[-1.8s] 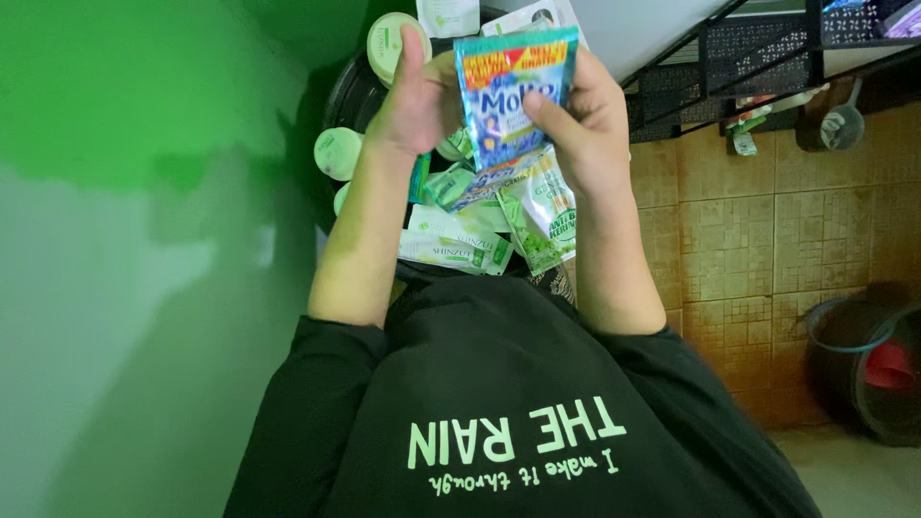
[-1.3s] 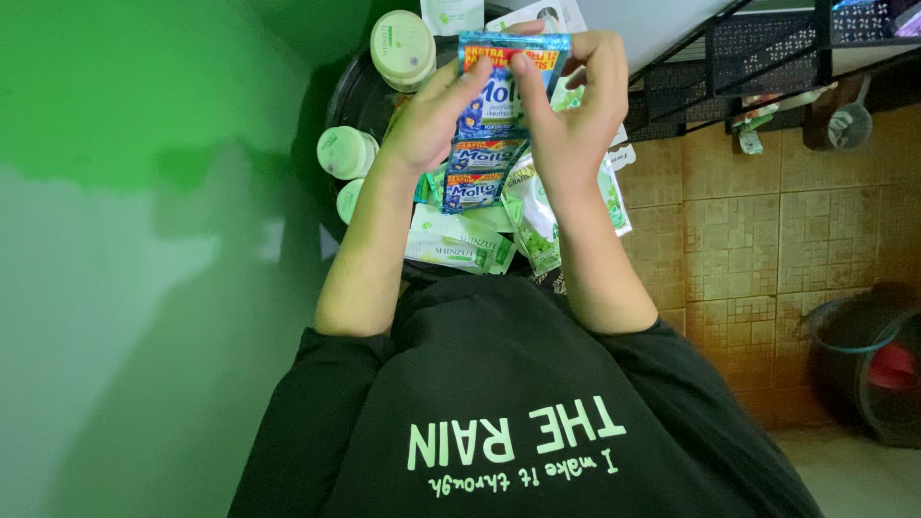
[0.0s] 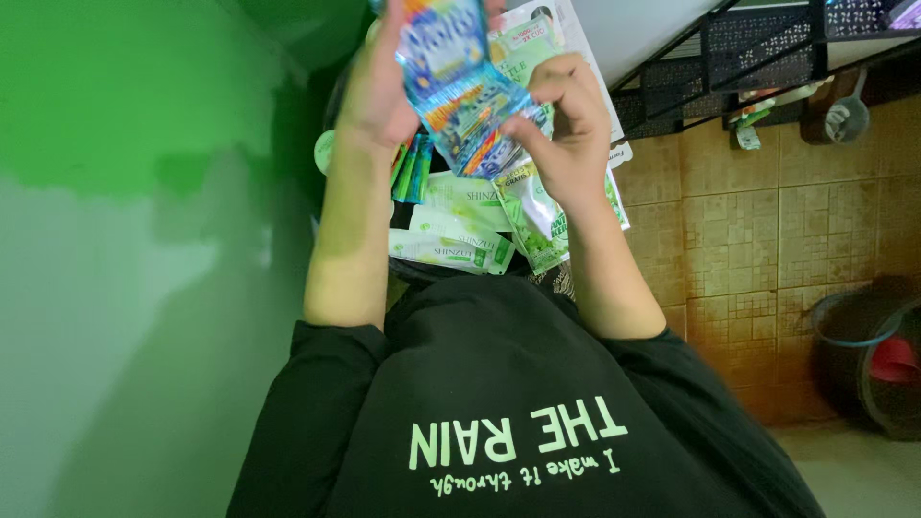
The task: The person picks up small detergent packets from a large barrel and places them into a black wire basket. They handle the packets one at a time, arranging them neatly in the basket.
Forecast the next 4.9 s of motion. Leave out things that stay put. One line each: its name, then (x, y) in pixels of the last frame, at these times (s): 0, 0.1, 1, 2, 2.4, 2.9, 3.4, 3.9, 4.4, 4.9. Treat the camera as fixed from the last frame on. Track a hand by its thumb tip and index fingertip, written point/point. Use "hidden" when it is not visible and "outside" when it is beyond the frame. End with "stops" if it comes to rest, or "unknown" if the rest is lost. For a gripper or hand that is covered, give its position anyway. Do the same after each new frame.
blue Molto sachet strip: (460, 83) (475, 83) (452, 72) (488, 100) (496, 117) (462, 92) (471, 96) (492, 122) (516, 67) (508, 75)
left hand: (393, 0)/(465, 2) (414, 15)/(498, 10) outside (446, 51)/(511, 55) (416, 67)/(515, 75) (455, 86)/(473, 27) (472, 116)/(480, 81) (498, 163)/(510, 102) (499, 96)/(492, 64) (497, 126)/(471, 69)
right hand: (501, 127)/(529, 111) (505, 97)/(536, 90) (492, 141)/(509, 90) (522, 119)/(535, 40) (532, 87)/(534, 47) (514, 113)/(509, 69) (468, 133)/(502, 54) (483, 133)/(512, 84) (503, 102)/(537, 63) (517, 103)/(533, 67)

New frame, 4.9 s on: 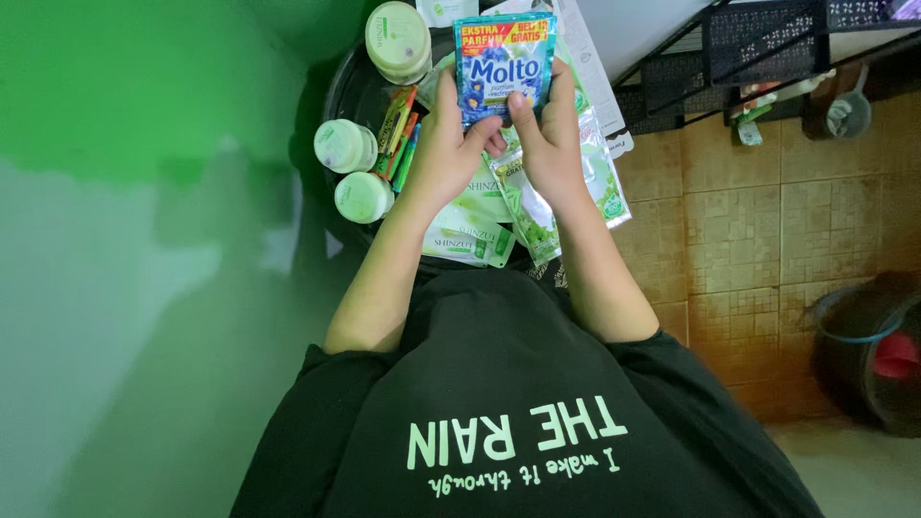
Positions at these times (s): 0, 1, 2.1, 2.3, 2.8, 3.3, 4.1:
blue Molto sachet strip: (505, 69) (683, 119) outside outside outside outside outside
left hand: (496, 120)/(469, 65) (647, 158)/(642, 108) (883, 118)/(912, 68) (899, 96)/outside (913, 26)/outside outside outside
right hand: (515, 95)/(529, 60) (681, 146)/(691, 122) outside outside outside outside outside

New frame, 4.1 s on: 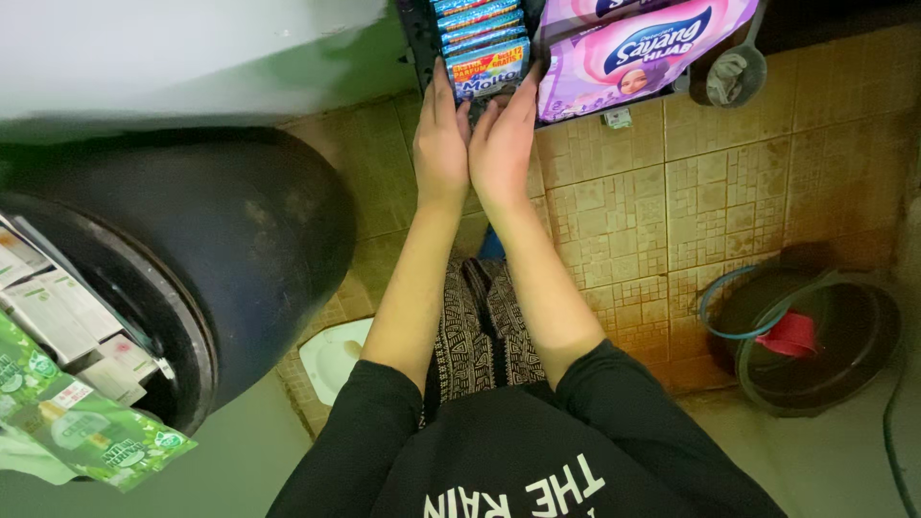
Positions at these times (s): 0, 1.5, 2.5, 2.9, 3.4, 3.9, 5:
blue Molto sachet strip: (486, 75) (483, 74) (478, 78) (475, 80) stops
left hand: (463, 105)/(437, 59) (445, 96)/(429, 56) (445, 114)/(430, 67) (443, 113)/(426, 64) (435, 99)/(403, 55) (391, 27)/(410, 2) (377, 43)/outside
right hand: (494, 108)/(536, 65) (471, 143)/(465, 121) (478, 134)/(475, 112) (491, 125)/(478, 109) (491, 156)/(492, 123) (486, 169)/(485, 138) unknown

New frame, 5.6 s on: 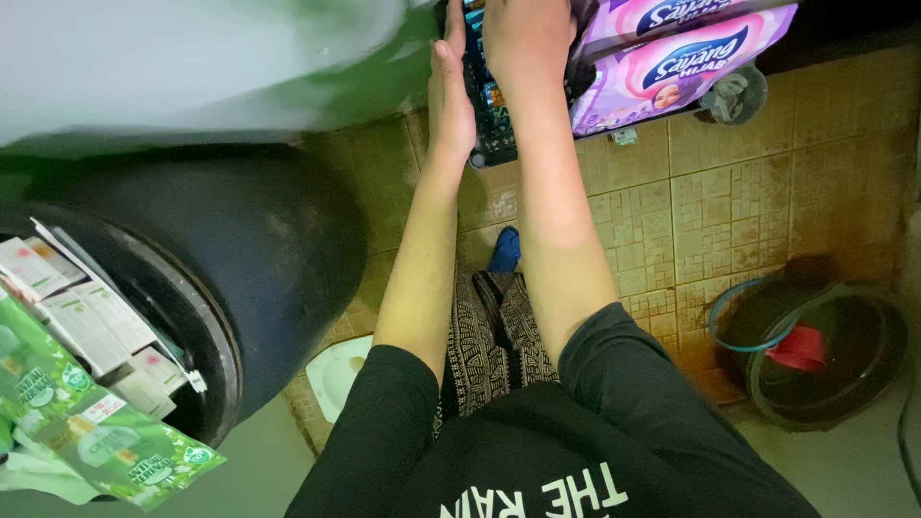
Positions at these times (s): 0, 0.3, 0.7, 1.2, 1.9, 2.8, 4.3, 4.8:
blue Molto sachet strip: (494, 98) (494, 98) (494, 98) (494, 98) (494, 98) (584, 90) stops
left hand: (441, 55)/(452, 1) (448, 56)/outside (498, 83)/(480, 27) (517, 82)/(497, 26) (570, 121)/(533, 58) (571, 114)/(553, 54) (581, 122)/(551, 42) (587, 123)/(549, 32)
right hand: outside outside outside outside (638, 65)/(663, 28) (638, 64)/(635, 39) (654, 37)/(636, 11) (651, 34)/(637, 2)

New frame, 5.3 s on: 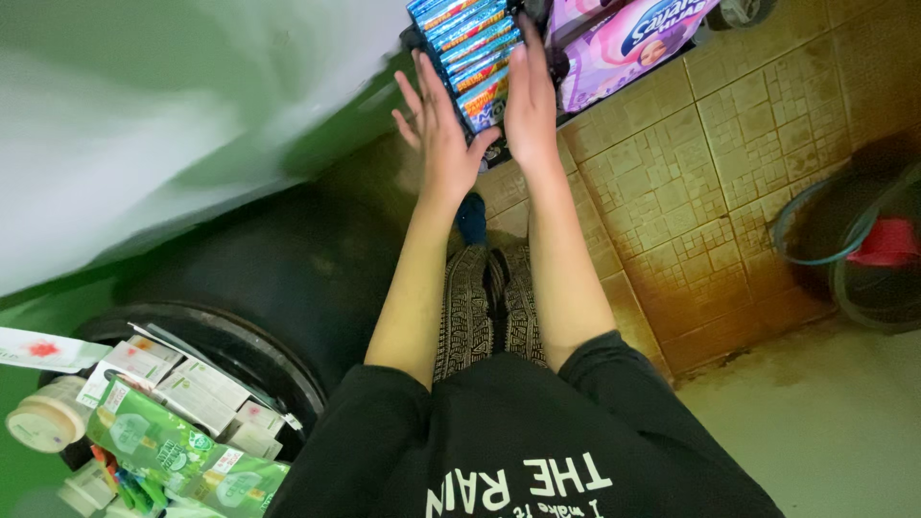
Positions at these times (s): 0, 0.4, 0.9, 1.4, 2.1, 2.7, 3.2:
left hand: (499, 129)/(422, 60) (488, 134)/(425, 72) (481, 127)/(422, 64) (477, 127)/(422, 72) (482, 138)/(431, 97) (461, 117)/(443, 80) (461, 136)/(426, 100)
right hand: (521, 52)/(526, 19) (506, 77)/(521, 43) (504, 88)/(531, 47) (488, 126)/(519, 61) (499, 139)/(533, 76) (482, 133)/(529, 80) (494, 152)/(520, 110)

